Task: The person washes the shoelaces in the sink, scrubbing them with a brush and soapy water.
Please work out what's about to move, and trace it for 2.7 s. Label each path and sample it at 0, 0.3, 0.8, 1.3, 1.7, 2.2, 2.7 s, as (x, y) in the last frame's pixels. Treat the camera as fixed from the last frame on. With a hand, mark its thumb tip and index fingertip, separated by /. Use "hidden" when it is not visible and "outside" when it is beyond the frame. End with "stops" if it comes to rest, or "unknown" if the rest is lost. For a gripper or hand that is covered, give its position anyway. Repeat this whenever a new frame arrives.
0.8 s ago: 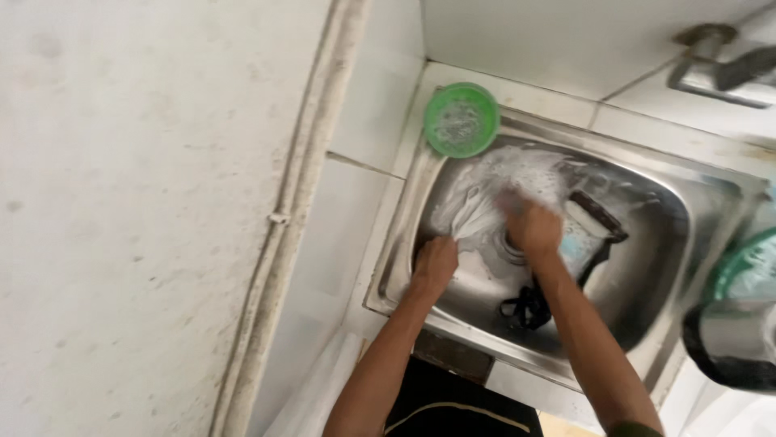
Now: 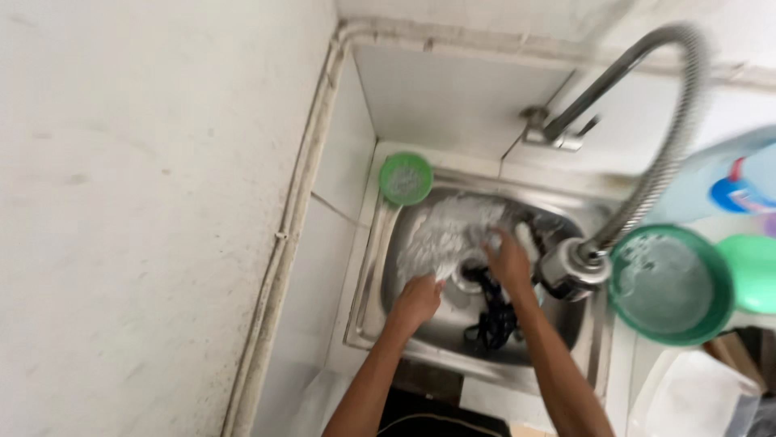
white shoelaces: (434, 257) (441, 250) (446, 248) (423, 255) (428, 254) (453, 251) (501, 312)
teal-handled scrub brush: (500, 246) (499, 272) (464, 274) (444, 266) (477, 258) (499, 280) (534, 314)
left hand: (441, 282)/(433, 288) (437, 265)/(440, 253) (459, 278)/(447, 251) (433, 276)/(424, 289) (427, 281)/(422, 291) (443, 277)/(435, 265) (507, 275)/(487, 291)
right hand: (484, 239)/(489, 226) (482, 263)/(497, 250) (449, 247)/(454, 260) (426, 259)/(429, 251) (444, 246)/(447, 239) (494, 226)/(497, 218) (539, 189)/(549, 192)

